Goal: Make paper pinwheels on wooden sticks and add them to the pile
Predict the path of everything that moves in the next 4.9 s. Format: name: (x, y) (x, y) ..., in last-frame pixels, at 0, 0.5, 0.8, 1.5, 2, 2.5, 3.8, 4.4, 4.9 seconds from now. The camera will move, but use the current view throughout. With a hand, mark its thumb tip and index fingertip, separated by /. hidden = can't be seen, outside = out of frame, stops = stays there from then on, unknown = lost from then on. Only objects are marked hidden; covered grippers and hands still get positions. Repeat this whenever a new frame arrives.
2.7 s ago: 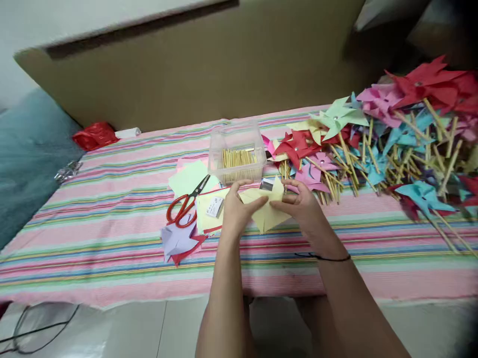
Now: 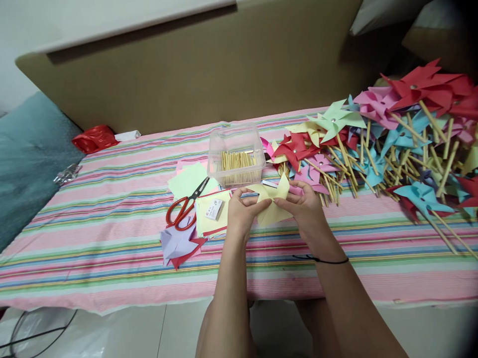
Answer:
yellow paper pinwheel: (272, 200) (271, 201) (272, 201) (270, 201) (269, 204) (250, 190) (266, 190) stops
left hand: (275, 199)/(255, 194) (275, 199)/(253, 192) (275, 200)/(253, 193) (272, 198)/(251, 193) (271, 203)/(249, 190) (246, 189)/(234, 186) (266, 189)/(242, 187) (266, 189)/(241, 188) (265, 189)/(238, 188)
right hand: (273, 197)/(289, 185) (273, 198)/(288, 185) (273, 199)/(288, 185) (271, 198)/(288, 182) (270, 202)/(285, 184) (270, 202)/(265, 192) (269, 191)/(274, 193) stops

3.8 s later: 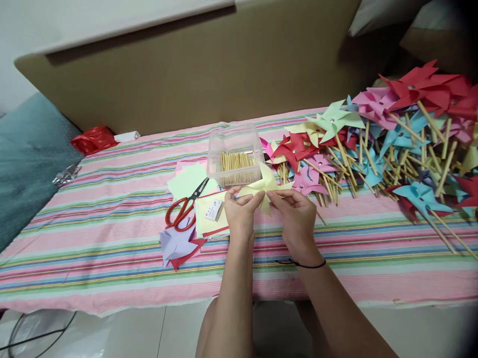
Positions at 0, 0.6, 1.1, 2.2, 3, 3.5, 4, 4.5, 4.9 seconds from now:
yellow paper pinwheel: (265, 190) (265, 189) (265, 189) (266, 190) (266, 202) (264, 203) (228, 196) stops
left hand: (266, 190)/(242, 187) (265, 190)/(240, 189) (265, 189)/(237, 189) (266, 191)/(239, 191) (268, 204)/(245, 192) (264, 206)/(242, 190) (225, 195)/(205, 192) stops
right hand: (269, 192)/(273, 194) (267, 193)/(273, 195) (267, 192)/(273, 195) (268, 191)/(292, 179) (267, 204)/(281, 183) (264, 204)/(277, 182) (272, 190)/(268, 193) (263, 193)/(260, 199) (264, 189)/(262, 194)

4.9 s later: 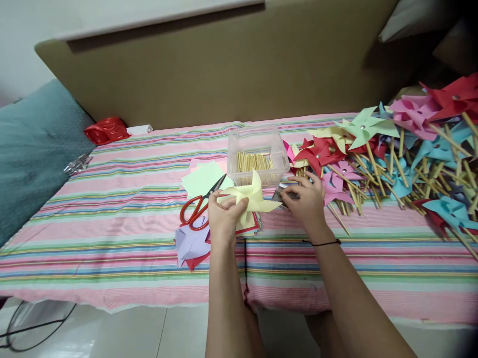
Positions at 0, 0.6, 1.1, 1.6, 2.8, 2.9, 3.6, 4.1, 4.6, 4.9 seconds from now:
yellow paper pinwheel: (250, 198) (274, 192) (282, 194) (285, 194) (288, 194) (289, 194) (290, 196) (290, 197) stops
small metal pin: hidden (308, 193) (297, 198) (291, 196) (290, 198) (290, 198) hidden hidden hidden hidden
left hand: (249, 197)/(226, 192) (273, 192)/(245, 186) (276, 195)/(249, 188) (284, 196)/(255, 188) (290, 197)/(261, 188) stops
right hand: (285, 191)/(283, 197) (316, 185)/(316, 189) (301, 197)/(302, 194) (294, 197)/(294, 197) (291, 199)/(294, 200) (292, 199)/(295, 200) (293, 198)/(307, 178) (295, 197)/(310, 172) stops

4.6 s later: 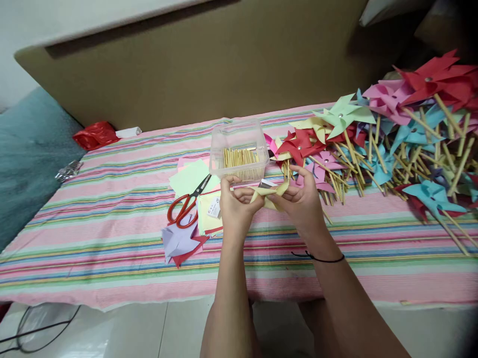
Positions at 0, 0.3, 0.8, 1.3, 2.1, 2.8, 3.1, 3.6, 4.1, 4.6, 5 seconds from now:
yellow paper pinwheel: (267, 195) (268, 195) (270, 193) (271, 192) (264, 193) (263, 195) (246, 189) (207, 186) (203, 190) (209, 190) (229, 193)
wooden stick: hidden hidden hidden hidden hidden hidden hidden hidden hidden (245, 135) (265, 193)
left hand: (264, 195)/(240, 184) (265, 195)/(241, 184) (268, 194)/(242, 184) (271, 194)/(247, 181) (262, 192)/(237, 183) (264, 195)/(240, 181) (246, 187)/(224, 180) (204, 184)/(189, 186) (195, 187)/(184, 188) (202, 187)/(190, 181) (229, 189)/(217, 168)
right hand: (267, 192)/(287, 168) (267, 193)/(288, 169) (269, 192)/(290, 164) (270, 194)/(287, 168) (271, 189)/(282, 169) (272, 189)/(281, 171) (277, 183)/(280, 176) (241, 151)/(244, 153) (238, 168)/(241, 169) (236, 131)/(233, 137) (263, 200)/(257, 195)

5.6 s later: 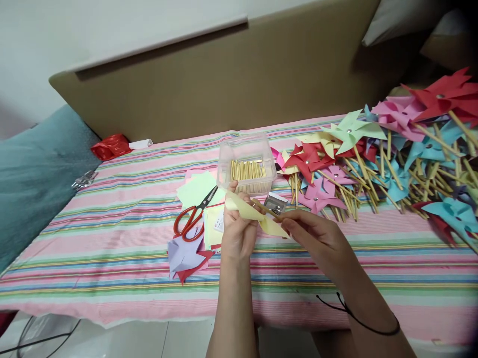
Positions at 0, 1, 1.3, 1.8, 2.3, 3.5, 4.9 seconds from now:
yellow paper pinwheel: (252, 213) (241, 212) (246, 214) (255, 219) (256, 217) (252, 216) (251, 231)
wooden stick: (281, 219) (314, 227) (286, 225) (279, 220) (280, 221) (279, 220) (278, 227)
left hand: (260, 211)/(235, 183) (243, 207)/(225, 185) (246, 208)/(227, 184) (257, 211)/(233, 182) (256, 212)/(226, 182) (257, 213)/(232, 185) (243, 214)/(227, 178)
right hand: (284, 220)/(277, 228) (312, 215)/(291, 211) (284, 229)/(284, 216) (283, 222)/(271, 223) (283, 221)/(271, 225) (288, 226)/(271, 218) (289, 232)/(271, 225)

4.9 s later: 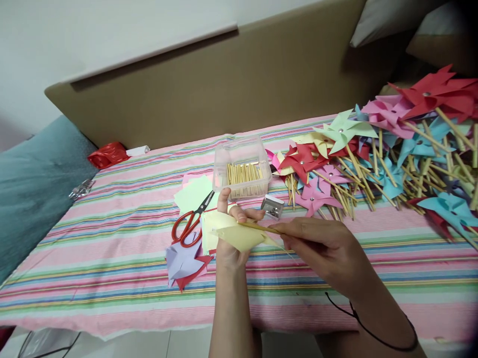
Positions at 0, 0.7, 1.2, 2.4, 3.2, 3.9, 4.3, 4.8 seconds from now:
yellow paper pinwheel: (245, 236) (240, 241) (250, 221) (253, 225) (253, 210) (257, 191) stops
wooden stick: (272, 231) (271, 233) (277, 225) (276, 227) (274, 227) (276, 218) (278, 216) (277, 220)
left hand: (235, 219)/(221, 183) (229, 223)/(213, 186) (251, 216)/(231, 191) (254, 221)/(247, 215) (248, 209)/(240, 202) (242, 195)/(239, 193) (252, 196)/(247, 196) (257, 199)/(251, 196)
right hand: (283, 235)/(265, 229) (281, 236)/(261, 228) (283, 230)/(268, 224) (285, 232)/(271, 225) (278, 231)/(268, 233) (280, 231)/(276, 231) (283, 231)/(278, 229) (279, 235)/(274, 235)

